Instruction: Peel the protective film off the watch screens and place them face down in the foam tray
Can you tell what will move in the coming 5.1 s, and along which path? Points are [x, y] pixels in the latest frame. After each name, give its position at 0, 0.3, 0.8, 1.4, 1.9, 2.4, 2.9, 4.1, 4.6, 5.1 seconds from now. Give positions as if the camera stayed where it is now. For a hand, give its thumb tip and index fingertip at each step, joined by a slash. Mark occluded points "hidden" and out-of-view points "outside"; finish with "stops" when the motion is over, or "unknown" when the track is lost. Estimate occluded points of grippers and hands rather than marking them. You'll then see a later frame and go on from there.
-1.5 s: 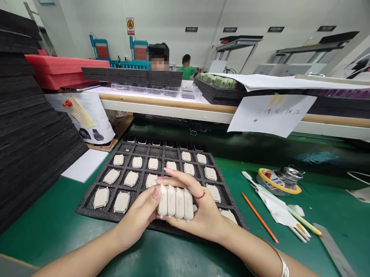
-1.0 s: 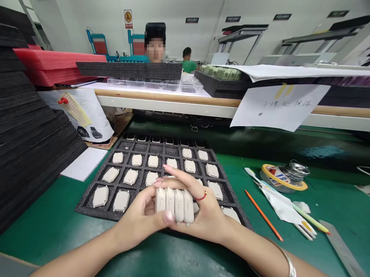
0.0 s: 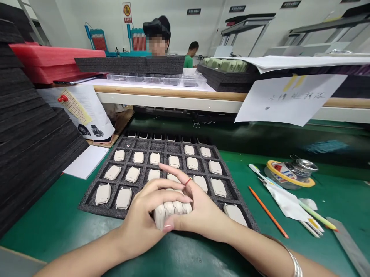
stack of four beige smartwatches: [172, 212] [176, 203] [176, 203] [174, 209] [168, 209] [168, 209] [171, 210] [160, 202] [161, 205] [160, 206]
clear protective film: hidden hidden hidden hidden hidden hidden hidden [161, 168] [180, 163] hidden
left hand: [185, 215]/[191, 202] [194, 238]/[173, 171] [182, 212]/[181, 186] [182, 208]/[179, 186] [191, 222]/[179, 187] [189, 223]/[177, 192] [181, 221]/[174, 181] [154, 185]/[173, 190] [155, 185]/[174, 191] [155, 189]/[170, 191]
right hand: [161, 229]/[160, 165] [161, 227]/[176, 156] [164, 225]/[173, 161] [162, 223]/[169, 166] [163, 231]/[163, 172] [193, 184]/[176, 154] [161, 235]/[159, 166] [166, 222]/[169, 178] [183, 203]/[186, 169] unknown

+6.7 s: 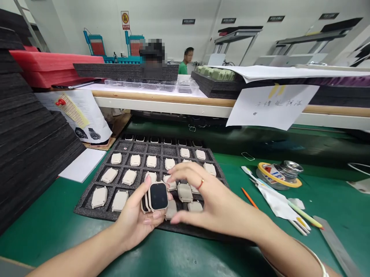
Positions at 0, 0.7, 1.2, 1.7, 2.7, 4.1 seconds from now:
stack of four beige smartwatches: [153, 198] [154, 208] [150, 208] [148, 211] [150, 198] [154, 212]
beige smartwatch body: [158, 196] [159, 208] [157, 207] [158, 210] [184, 175] [188, 190]
beige smartwatch body: hidden hidden hidden hidden [152, 199] [159, 212]
clear protective film: hidden [184, 152] [160, 203] hidden hidden hidden
left hand: [154, 175]/[166, 190] [157, 184]/[172, 198] [154, 182]/[165, 198] [154, 184]/[165, 201] [165, 188]/[163, 190] [157, 182]/[175, 205]
right hand: [171, 212]/[169, 183] [195, 165]/[198, 161] [176, 212]/[163, 211] [155, 230]/[153, 200] [183, 183]/[181, 167] [197, 170]/[200, 166]

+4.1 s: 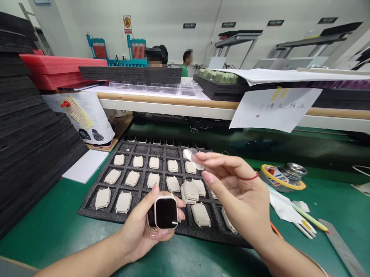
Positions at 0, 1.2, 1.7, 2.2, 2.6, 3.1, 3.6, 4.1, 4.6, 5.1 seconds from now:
stack of four beige smartwatches: [160, 213] [153, 212] [158, 208] [154, 200] [160, 209] [172, 208] [171, 208] [170, 209] [168, 209] [166, 209]
beige smartwatch body: [166, 213] [169, 208] [181, 191] [193, 175] [193, 188] [192, 188] [192, 188] [192, 188] [192, 188] hidden
clear protective film: hidden hidden hidden hidden hidden hidden [175, 201] [189, 177] [168, 209] hidden
left hand: [163, 183]/[181, 206] [160, 182]/[168, 204] [165, 183]/[174, 198] [158, 182]/[164, 191] [167, 185]/[170, 208] [168, 185]/[184, 197] [165, 184]/[181, 202] [162, 182]/[184, 199] [159, 182]/[178, 200] [160, 179]/[176, 203]
right hand: [203, 171]/[207, 167] [165, 229]/[163, 192] [180, 204]/[175, 180] [192, 184]/[190, 167] [192, 199]/[182, 175] [183, 233]/[175, 179] [184, 198]/[189, 203] [198, 182]/[196, 178] [180, 229]/[167, 224] [164, 226]/[162, 192]

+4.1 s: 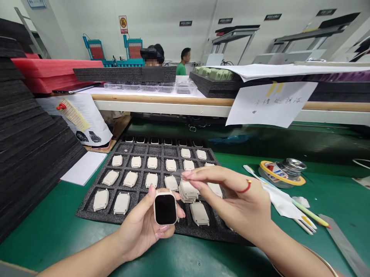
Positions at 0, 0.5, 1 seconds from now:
clear protective film: [184, 177] [163, 210] hidden
left hand: [158, 183]/[180, 199] [154, 183]/[174, 200] [156, 180]/[172, 203]
right hand: [193, 182]/[190, 177] [174, 230]/[160, 225] [160, 227]/[157, 192]

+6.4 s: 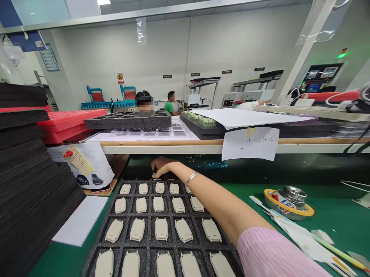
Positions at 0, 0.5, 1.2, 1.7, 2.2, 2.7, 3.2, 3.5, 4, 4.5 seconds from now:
stack of three beige smartwatches: [155, 172] [154, 174] [187, 242] [196, 263] [195, 268] [193, 274] [201, 263] [198, 265] [199, 263] [197, 268]
right hand: [152, 174]/[153, 171] [152, 177]/[153, 174] [185, 259]/[176, 218] outside/[185, 209] outside/[189, 211] outside/[189, 201] outside/[188, 201] outside/[187, 207] outside/[187, 207] outside/[185, 213]

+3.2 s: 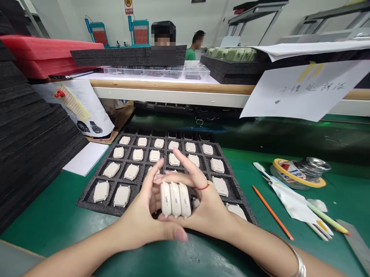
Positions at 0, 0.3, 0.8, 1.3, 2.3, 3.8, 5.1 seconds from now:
stack of three beige smartwatches: [176, 199] [173, 201] [174, 200] [171, 202] [171, 209] [155, 203] [148, 204]
left hand: [191, 232]/[170, 165] [189, 222]/[179, 199] [178, 199]/[180, 197] [185, 208]/[178, 195] [180, 214]/[190, 198] [153, 176]/[172, 192] [155, 178]/[165, 193]
right hand: [159, 222]/[176, 148] [160, 217]/[173, 153] [161, 212]/[174, 153] [160, 215]/[170, 158] [161, 226]/[159, 164] [158, 229]/[155, 184] [159, 218]/[159, 181]

